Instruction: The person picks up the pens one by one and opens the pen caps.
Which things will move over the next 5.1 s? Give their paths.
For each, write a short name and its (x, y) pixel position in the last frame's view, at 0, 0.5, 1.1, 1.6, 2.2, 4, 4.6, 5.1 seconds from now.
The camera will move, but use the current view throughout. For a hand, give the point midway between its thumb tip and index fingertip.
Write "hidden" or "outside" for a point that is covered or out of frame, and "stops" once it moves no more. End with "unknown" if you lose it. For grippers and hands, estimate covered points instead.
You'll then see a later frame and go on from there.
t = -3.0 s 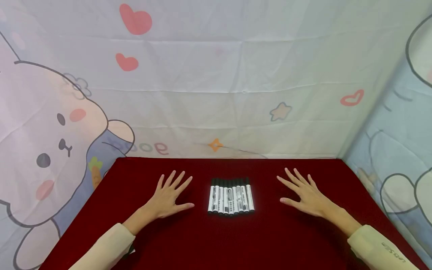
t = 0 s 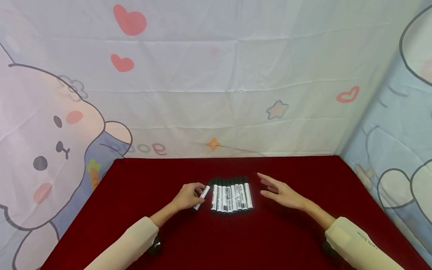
white marker pen: (202, 197) (196, 197) (207, 195) (213, 197) (218, 198) (202, 187) (207, 196) (204, 196)
black pen cap: (210, 183) (207, 181) (222, 189) (231, 196) (235, 198) (265, 180) (254, 188) (255, 191)
left hand: (204, 190) (201, 188) (211, 191) (218, 195) (223, 195) (206, 184) (211, 188) (207, 186)
right hand: (256, 180) (255, 181) (246, 185) (235, 189) (231, 196) (259, 180) (249, 186) (250, 191)

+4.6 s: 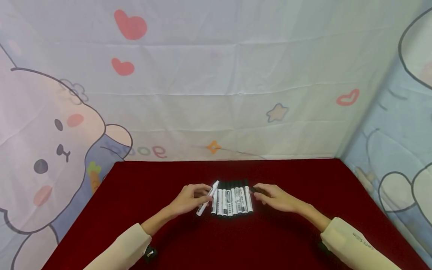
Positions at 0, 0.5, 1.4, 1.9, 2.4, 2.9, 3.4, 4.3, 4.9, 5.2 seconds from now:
white marker pen: (207, 200) (204, 199) (196, 193) (193, 190) (188, 185) (186, 181) stops
left hand: (211, 191) (207, 189) (200, 183) (196, 181) (191, 176) (190, 175) (188, 173) (188, 172) (197, 176) (201, 180)

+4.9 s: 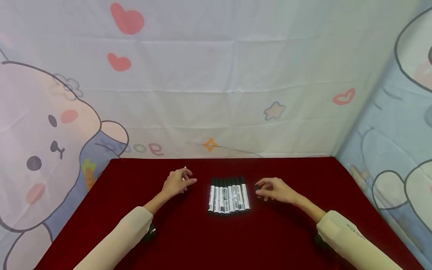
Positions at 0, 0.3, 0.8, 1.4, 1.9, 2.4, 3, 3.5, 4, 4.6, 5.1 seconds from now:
black pen cap: (257, 187) (257, 183) (260, 174) (264, 169) (264, 167) (261, 170) stops
white marker pen: (212, 198) (212, 198) (212, 198) (212, 198) (212, 198) (213, 198) (207, 202) (203, 200) (209, 195) (219, 198) (222, 203)
black pen cap: (213, 181) (213, 181) (213, 181) (213, 181) (213, 181) (213, 182) (212, 185) (213, 184) (224, 188) (236, 195) (239, 204)
left hand: (194, 174) (198, 178) (208, 187) (211, 190) (212, 190) (212, 191) (209, 195) (203, 194) (207, 191) (215, 194) (217, 197)
right hand: (253, 186) (253, 182) (255, 173) (259, 169) (260, 167) (255, 168) (258, 170) (260, 175) (254, 181) (243, 191) (236, 198)

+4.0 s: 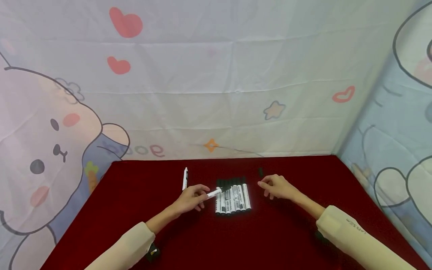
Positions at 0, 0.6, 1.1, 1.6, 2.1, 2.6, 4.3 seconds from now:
white marker pen: (210, 195) (220, 198) (224, 202) (225, 207) (225, 206) (224, 208) (207, 190)
black pen cap: (225, 188) (237, 195) (240, 203) (241, 208) (241, 207) (240, 210) hidden
left hand: (208, 191) (216, 194) (219, 197) (220, 201) (225, 202) (226, 204) (208, 190)
right hand: (255, 181) (245, 191) (238, 198) (236, 206) (236, 207) (235, 209) unknown

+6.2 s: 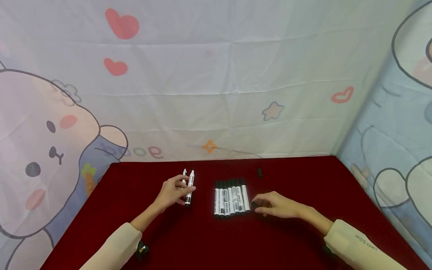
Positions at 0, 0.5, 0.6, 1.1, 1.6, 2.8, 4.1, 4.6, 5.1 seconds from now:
white marker pen: (190, 188) (180, 183) stops
black pen cap: (255, 205) (254, 207) (254, 206) (254, 208) (255, 209) (256, 211) (256, 194) (261, 176) (267, 165)
left hand: (193, 180) (183, 174) (182, 172) (181, 173) (182, 174) (189, 174) (214, 192) stops
right hand: (250, 204) (250, 204) (250, 204) (249, 204) (249, 206) (251, 208) (252, 192) (256, 176) (262, 164)

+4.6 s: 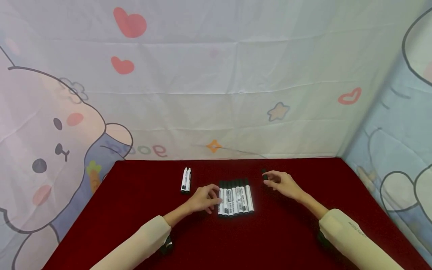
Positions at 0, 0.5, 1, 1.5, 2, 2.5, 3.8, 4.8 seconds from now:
black pen cap: (265, 177) (271, 166) (268, 171) stops
white marker pen: (221, 201) (221, 201) (221, 201) (219, 203) (214, 202) (218, 199) (234, 205) (234, 205)
black pen cap: (221, 184) (221, 184) (222, 184) (221, 186) (221, 186) (230, 182) (249, 206) (249, 207)
left hand: (219, 192) (220, 192) (220, 193) (219, 195) (215, 194) (219, 191) (229, 200) (235, 202)
right hand: (260, 176) (266, 165) (263, 168) (263, 169) (267, 173) (260, 181) (241, 206) (243, 208)

